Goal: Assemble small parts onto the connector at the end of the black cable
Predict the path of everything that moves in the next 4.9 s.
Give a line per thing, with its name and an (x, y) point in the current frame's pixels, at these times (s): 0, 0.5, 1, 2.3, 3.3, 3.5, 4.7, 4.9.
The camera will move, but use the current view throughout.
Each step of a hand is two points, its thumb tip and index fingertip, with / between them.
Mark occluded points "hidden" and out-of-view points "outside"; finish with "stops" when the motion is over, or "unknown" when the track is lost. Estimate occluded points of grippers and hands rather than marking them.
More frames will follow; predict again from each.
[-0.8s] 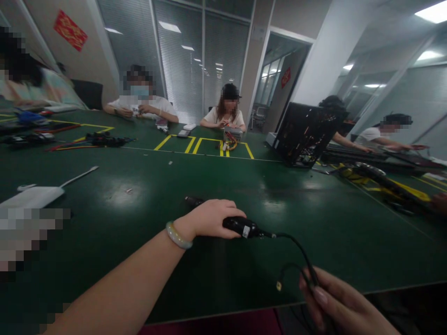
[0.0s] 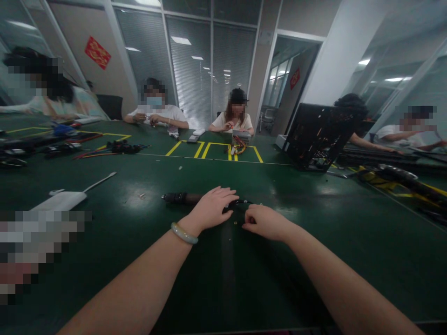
black cable with metal connector: (268, 249) (259, 245) (262, 247) stops
left hand: (232, 210)/(239, 198) (234, 207)/(237, 202) (236, 212)/(239, 207) (239, 213)/(240, 210) stops
right hand: (245, 227)/(249, 226) (244, 207)/(244, 208) (248, 212)/(248, 214) (246, 213)/(245, 216) stops

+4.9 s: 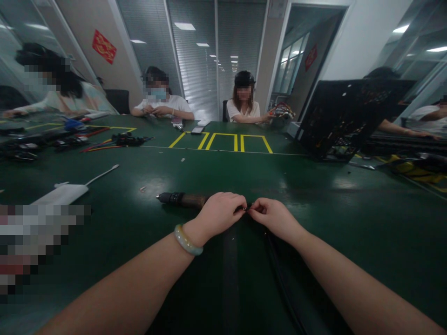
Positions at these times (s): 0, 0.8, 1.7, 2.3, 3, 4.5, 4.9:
black cable with metal connector: (272, 252) (267, 238) stops

